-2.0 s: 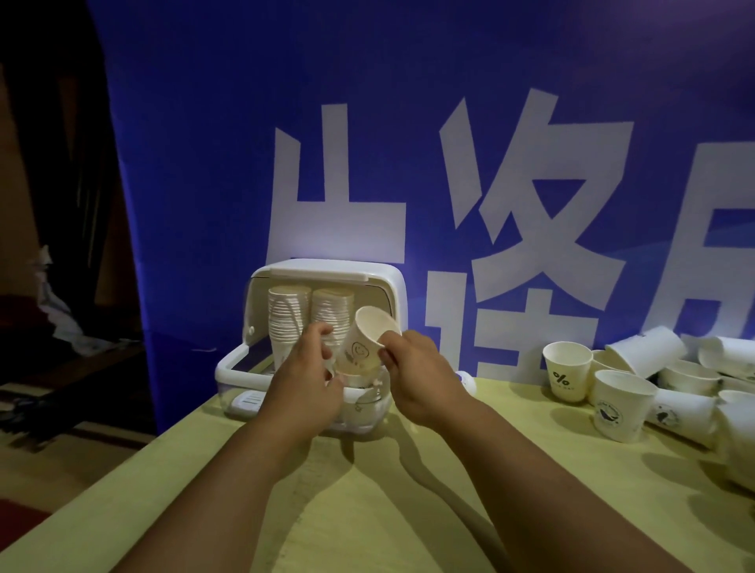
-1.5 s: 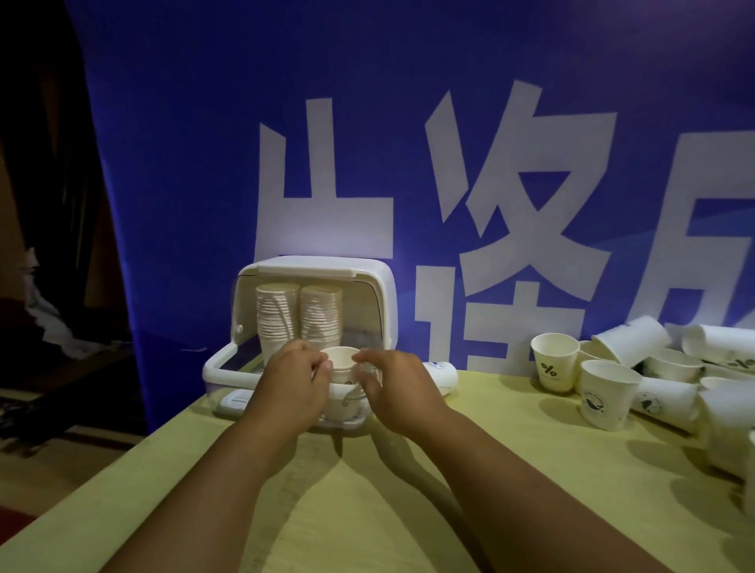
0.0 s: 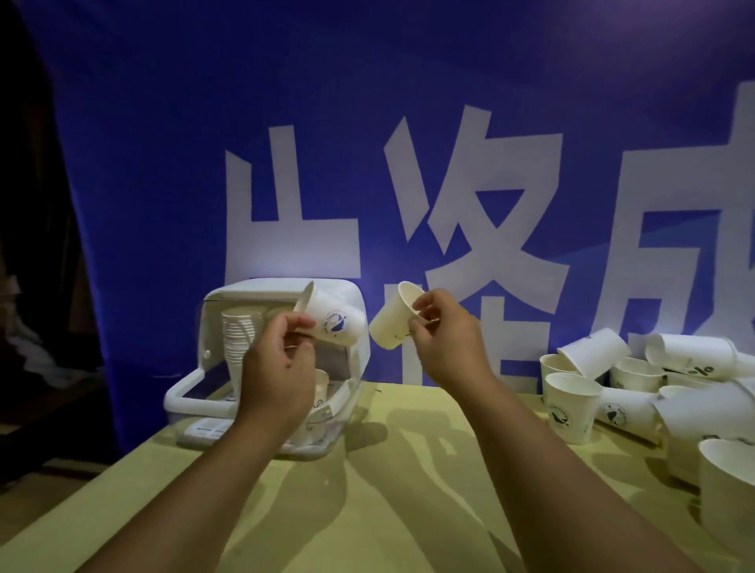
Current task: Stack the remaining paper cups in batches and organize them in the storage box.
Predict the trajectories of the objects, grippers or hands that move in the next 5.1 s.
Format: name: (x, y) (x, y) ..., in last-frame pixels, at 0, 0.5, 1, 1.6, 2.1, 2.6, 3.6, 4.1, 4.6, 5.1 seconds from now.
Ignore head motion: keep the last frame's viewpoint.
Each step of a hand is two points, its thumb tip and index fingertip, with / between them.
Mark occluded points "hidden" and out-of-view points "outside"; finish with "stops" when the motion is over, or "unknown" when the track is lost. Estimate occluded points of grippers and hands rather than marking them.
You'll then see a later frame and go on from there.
paper cup with blue logo: (328, 314) (288, 375) hidden hidden hidden hidden hidden hidden hidden hidden
paper cup with percent sign: (396, 315) (341, 324) (310, 355) (309, 378) (308, 377) (308, 377) (308, 377) hidden hidden hidden
paper cup with blue logo: (572, 406) (572, 406) (572, 406) (572, 406) (572, 406) (572, 406) (459, 387) (340, 337) (297, 356) hidden
paper cup with blue logo: (556, 369) (556, 369) (556, 369) (556, 369) (556, 369) (556, 369) (537, 391) (405, 340) (353, 315) (314, 344)
left hand: (305, 342)/(313, 327) (291, 388)/(297, 390) (311, 402)/(287, 345) (296, 377)/(295, 368) (409, 397)/(404, 411) (509, 388)/(529, 362) (443, 376)/(439, 382) (320, 347)/(322, 355) (282, 358)/(286, 366) (310, 383)/(259, 320)
right hand: (412, 319)/(415, 304) (360, 331)/(358, 320) (332, 365)/(325, 351) (322, 391)/(317, 369) (477, 399)/(480, 385) (578, 435)/(577, 381) (540, 408)/(539, 388) (419, 335)/(422, 326) (369, 310)/(366, 304) (330, 349)/(329, 332)

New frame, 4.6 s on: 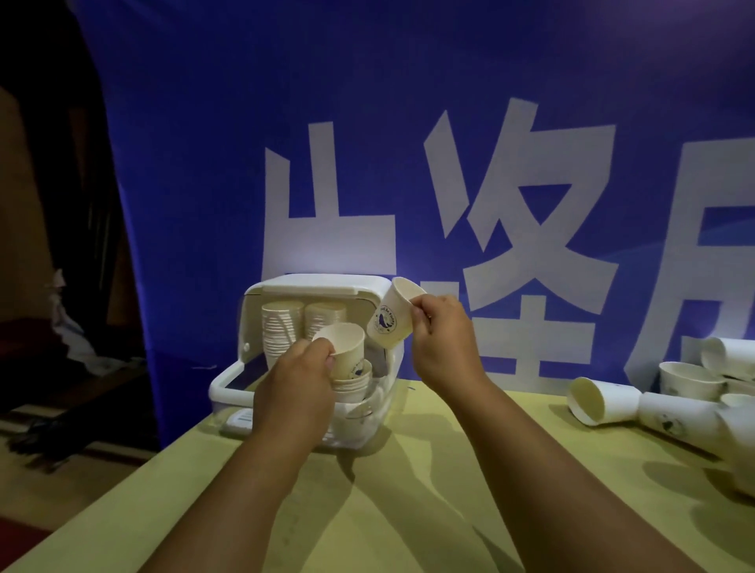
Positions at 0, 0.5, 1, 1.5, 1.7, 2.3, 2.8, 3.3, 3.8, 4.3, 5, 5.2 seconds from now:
paper cup with blue logo: (395, 312) (357, 340) (356, 352) (350, 368) (353, 370) (353, 370) (353, 370) (353, 370) (353, 370) hidden hidden hidden
paper cup with percent sign: outside outside outside outside outside outside outside (622, 500) (424, 431) (339, 319) (348, 351) (358, 366)
paper cup with percent sign: outside outside outside outside outside outside outside (733, 492) (521, 436) (410, 330) (397, 307) (378, 316)
left hand: (326, 353)/(330, 361) (352, 378)/(303, 315) (347, 380)/(338, 321) (338, 376)/(333, 352) (372, 392)/(371, 384) outside outside (666, 531)/(613, 465) (443, 484)/(408, 392) (352, 334)/(331, 337) (378, 358)/(343, 340) (384, 380)/(342, 344)
right hand: (413, 307)/(409, 301) (373, 345)/(372, 328) (376, 348)/(368, 329) (370, 382)/(369, 356) (424, 384)/(427, 385) outside outside outside (546, 446)/(544, 424) (432, 329)/(430, 321) (410, 314)/(408, 305) (398, 322)/(395, 311)

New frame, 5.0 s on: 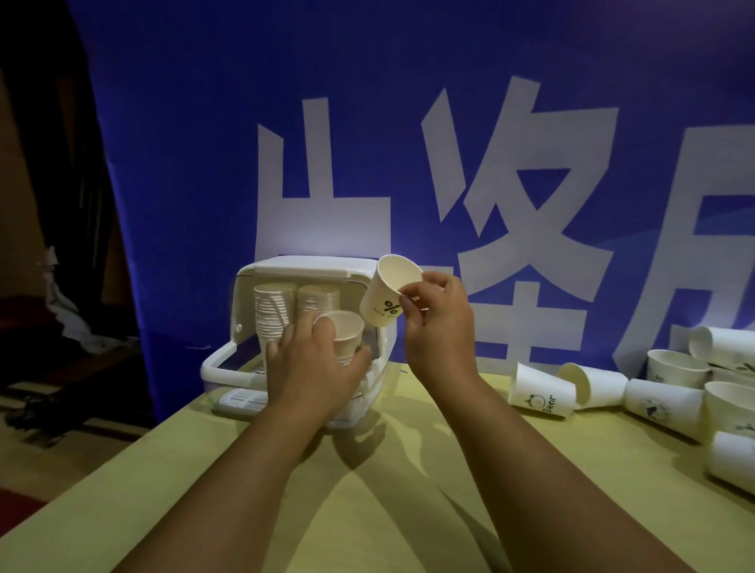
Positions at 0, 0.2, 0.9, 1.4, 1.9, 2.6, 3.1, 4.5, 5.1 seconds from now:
white paper cup: (595, 386) (595, 386) (595, 386) (595, 386) (595, 386) (577, 385) (506, 340) (340, 330) (337, 334)
paper cup with percent sign: (340, 333) (350, 349) hidden hidden hidden hidden hidden hidden hidden
paper cup with percent sign: (389, 291) (370, 299) (340, 340) (336, 341) (336, 341) (336, 341) (336, 341) hidden hidden
paper cup with bear drawing: (543, 391) (543, 391) (543, 391) (543, 391) (595, 474) (511, 400) (427, 326) hidden hidden
left hand: (369, 341)/(334, 323) (375, 363)/(333, 327) (351, 356)/(330, 319) (419, 385)/(416, 384) (574, 481)/(596, 443) (513, 424)/(507, 391) (423, 339)/(419, 344) (345, 347)/(329, 311) (387, 378)/(382, 391)
right hand: (402, 298)/(400, 288) (390, 305)/(387, 295) (361, 366)/(343, 328) (461, 369)/(463, 365) (613, 413)/(604, 405) (588, 453)/(594, 393) (531, 358)/(534, 336) (350, 350)/(344, 318) (456, 376)/(454, 372)

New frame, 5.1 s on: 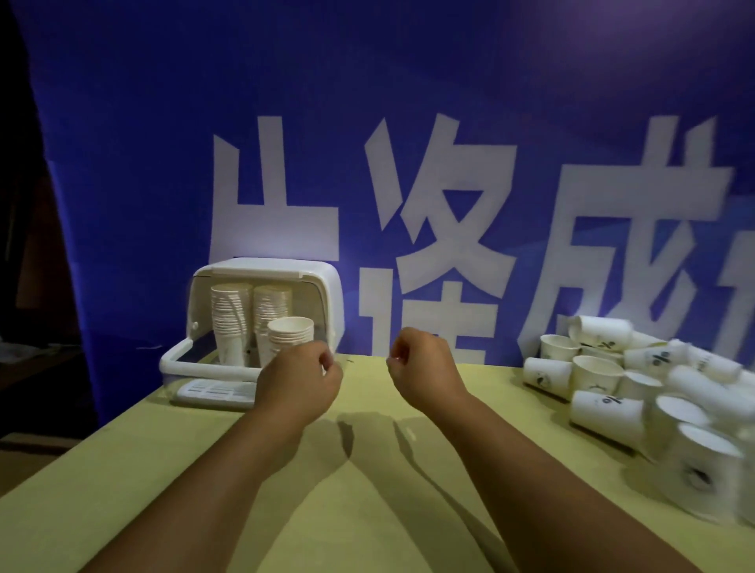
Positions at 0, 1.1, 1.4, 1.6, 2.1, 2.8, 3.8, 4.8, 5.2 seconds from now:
paper cup with percent sign: (608, 417) (586, 407) (577, 411) (532, 403) (398, 367) (286, 306) hidden hidden hidden
paper cup with blue logo: (701, 471) (691, 456) (696, 455) (672, 447) (493, 388) (364, 293) (299, 317) (296, 322) (296, 322)
left hand: (335, 360)/(331, 371) (624, 467)/(651, 429) (604, 457)/(599, 424) (551, 439)/(547, 424) (405, 382)/(399, 383) (277, 315)/(273, 321) (305, 340)/(277, 292) (484, 413)/(483, 415) (663, 495)/(654, 433)
right hand: (391, 356)/(389, 353) (695, 471)/(724, 444) (698, 462)/(742, 415) (667, 459)/(696, 407) (480, 428)/(520, 352) (361, 300)/(370, 294) (309, 326)/(307, 303) (570, 391)/(569, 392) outside

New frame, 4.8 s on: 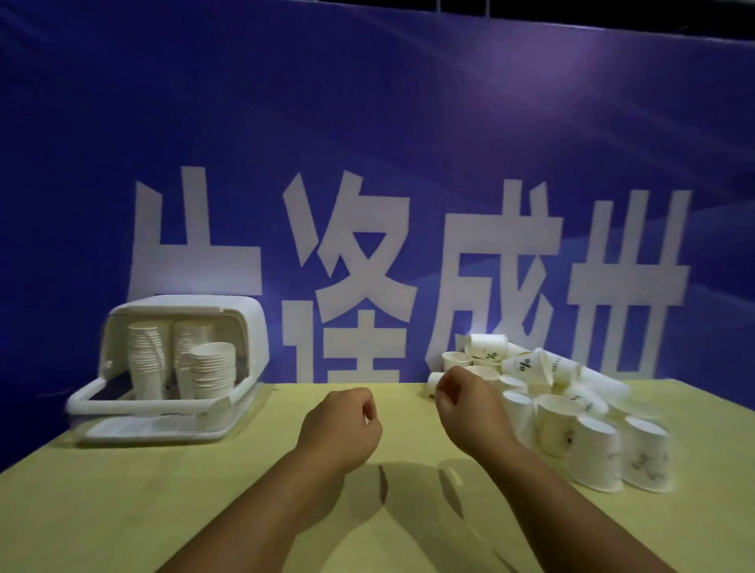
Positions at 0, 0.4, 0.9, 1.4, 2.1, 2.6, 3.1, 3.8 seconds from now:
paper cup with blue logo: (518, 416) (518, 416) (516, 409) (455, 406) (267, 365) (190, 330) (215, 358) hidden
HELLO smiley paper cup: (595, 452) (595, 452) (564, 443) (513, 407) (348, 371) (275, 306) (237, 309) (217, 339)
left hand: (374, 415)/(373, 417) (505, 464)/(502, 417) (536, 431)/(531, 397) (471, 427)/(453, 386) (286, 389)/(250, 348) (192, 346)/(192, 347) (224, 360)/(209, 363) (217, 369)/(191, 325)
right hand: (438, 390)/(437, 391) (572, 447)/(582, 407) (584, 451)/(599, 429) (529, 428)/(560, 401) (314, 386)/(352, 347) (274, 319)/(274, 318) (242, 319)/(239, 315) (213, 374)/(228, 323)

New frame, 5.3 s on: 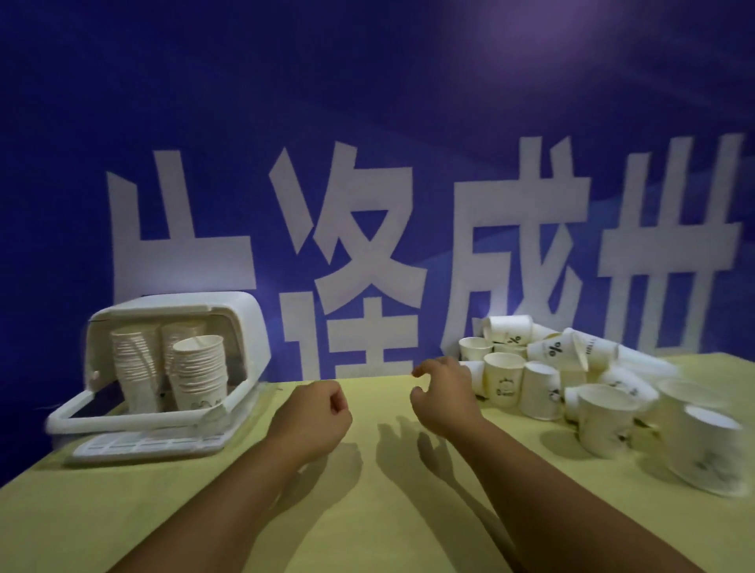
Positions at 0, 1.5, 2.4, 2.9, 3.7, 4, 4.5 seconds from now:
paper cup with blue logo: (472, 377) (306, 351) (190, 353) hidden hidden hidden hidden
paper cup with bear drawing: (504, 378) (378, 361) (215, 304) (199, 348) hidden hidden hidden
stack of nested paper cups: (201, 378) (201, 378) (201, 378) (201, 378) (198, 361) (203, 362) (214, 360)
left hand: (347, 411)/(345, 415) (292, 361)/(292, 364) (185, 363)/(178, 366) (201, 369)/(169, 332) (199, 387)/(192, 356) (201, 383)/(191, 346) (202, 385)/(217, 371)
right hand: (411, 389)/(413, 367) (386, 372)/(383, 361) (224, 309)/(223, 303) (211, 359)/(198, 348) (206, 378)/(212, 321) (202, 372)/(222, 326) (229, 388)/(224, 360)

